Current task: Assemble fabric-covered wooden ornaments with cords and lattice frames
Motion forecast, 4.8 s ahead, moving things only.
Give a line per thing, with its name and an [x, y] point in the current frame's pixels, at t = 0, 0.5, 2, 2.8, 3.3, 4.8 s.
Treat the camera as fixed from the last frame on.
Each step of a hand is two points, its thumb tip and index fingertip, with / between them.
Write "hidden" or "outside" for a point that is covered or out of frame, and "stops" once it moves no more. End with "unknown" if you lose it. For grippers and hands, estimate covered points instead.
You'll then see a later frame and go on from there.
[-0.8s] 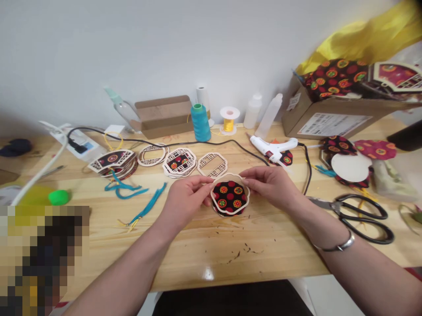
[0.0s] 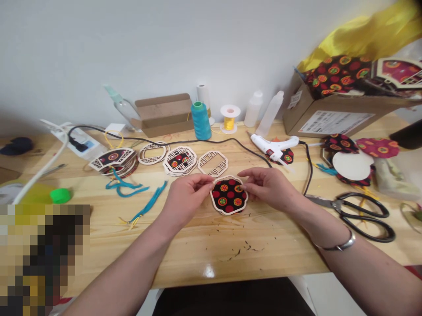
thin scalloped wooden frame ring: [229, 195] [229, 195] [223, 183] [215, 174] [212, 170] [211, 166]
white hot glue gun: [274, 147] [274, 147] [271, 145] [273, 145] [301, 144] [265, 184]
left hand: [215, 183]/[216, 180] [214, 185]/[217, 181] [212, 172]/[210, 183] [204, 168]/[205, 176] [205, 168]/[205, 172] [203, 167]/[203, 170]
right hand: [242, 186]/[236, 178] [242, 188]/[235, 182] [284, 144]/[273, 143] [286, 144]/[272, 139] [293, 150]/[290, 139] [255, 196]/[272, 192]

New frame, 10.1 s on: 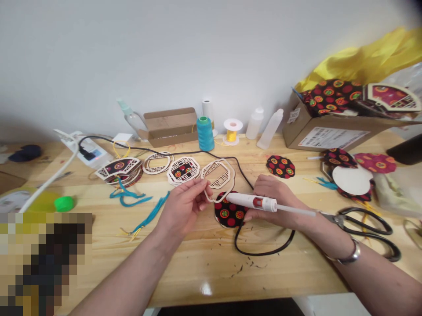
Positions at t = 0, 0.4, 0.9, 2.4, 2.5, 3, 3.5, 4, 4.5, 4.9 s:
thin scalloped wooden frame ring: [218, 181] [218, 181] [217, 179] [226, 244] [226, 243] [230, 242] [230, 241] [232, 244] stops
white hot glue gun: [253, 202] [254, 201] [279, 191] [281, 197] [282, 197] [281, 196] [286, 200] [286, 208] [288, 201] [290, 199]
left hand: [211, 181]/[210, 185] [211, 182]/[211, 185] [209, 181]/[209, 184] [220, 224]/[224, 227] [219, 225]/[224, 227] [224, 225]/[228, 227] [224, 225]/[228, 227] [227, 228]/[230, 228] stops
right hand: [244, 219]/[260, 208] [244, 218]/[263, 208] [269, 204]/[292, 200] [273, 213]/[286, 205] [273, 212]/[288, 206] [273, 210]/[291, 205] [278, 218]/[297, 209] [280, 228]/[296, 217] [279, 220]/[295, 211] [281, 217]/[300, 209]

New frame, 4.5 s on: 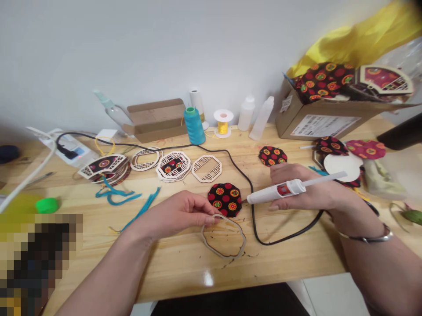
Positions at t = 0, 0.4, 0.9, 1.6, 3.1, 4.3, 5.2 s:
thin scalloped wooden frame ring: [223, 236] [222, 238] [216, 250] [210, 238] [208, 242] stops
white hot glue gun: [278, 191] [280, 190] [270, 205] [274, 200] [254, 210] [247, 202] [243, 192]
left hand: [216, 223]/[218, 222] [216, 223]/[218, 223] [212, 229]/[216, 230] [205, 220]/[209, 222] [204, 221]/[202, 230] [203, 222]/[204, 229] [203, 222]/[206, 226]
right hand: [268, 210]/[285, 201] [270, 208]/[289, 198] [263, 228]/[281, 212] [268, 221]/[288, 208] [246, 233]/[261, 214] [237, 223]/[254, 207] [233, 210]/[250, 198]

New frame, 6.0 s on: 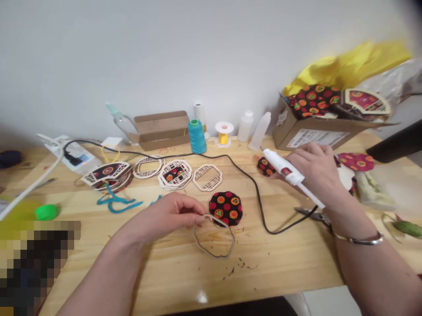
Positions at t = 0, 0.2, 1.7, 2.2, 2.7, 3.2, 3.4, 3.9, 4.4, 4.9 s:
thin scalloped wooden frame ring: [214, 236] [218, 222] [226, 209] [227, 206] [227, 204] [227, 208] stops
white hot glue gun: [284, 167] [273, 171] [275, 175] stops
left hand: [205, 221]/[207, 226] [207, 206]/[207, 210] [213, 200]/[214, 198] [217, 202]/[216, 190] [224, 222]/[218, 184] [223, 224]/[220, 190] [223, 225]/[221, 191] [222, 224]/[221, 193] [222, 225]/[221, 194] [224, 229]/[221, 194]
right hand: [274, 168]/[285, 169] [274, 171]/[278, 168] [239, 222]/[230, 188] [239, 221]/[230, 188] [237, 222]/[232, 187] [237, 224]/[232, 194] [237, 224]/[232, 195] stops

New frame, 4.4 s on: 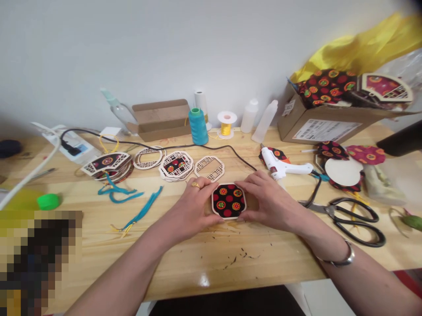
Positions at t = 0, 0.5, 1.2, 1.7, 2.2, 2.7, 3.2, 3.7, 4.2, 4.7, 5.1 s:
left hand: [224, 216]/[223, 185] [226, 221]/[223, 186] [227, 216]/[223, 186] [226, 216]/[224, 185] [225, 215]/[223, 185] [226, 214]/[224, 184] [225, 215]/[224, 186] [225, 214]/[226, 187] [225, 215]/[226, 187] [215, 210]/[215, 176] [219, 213]/[215, 177]
right hand: [238, 215]/[233, 187] [238, 216]/[232, 188] [238, 215]/[233, 188] [238, 215]/[232, 187] [238, 216]/[232, 188] [244, 203]/[234, 186] [240, 212]/[230, 187] stops

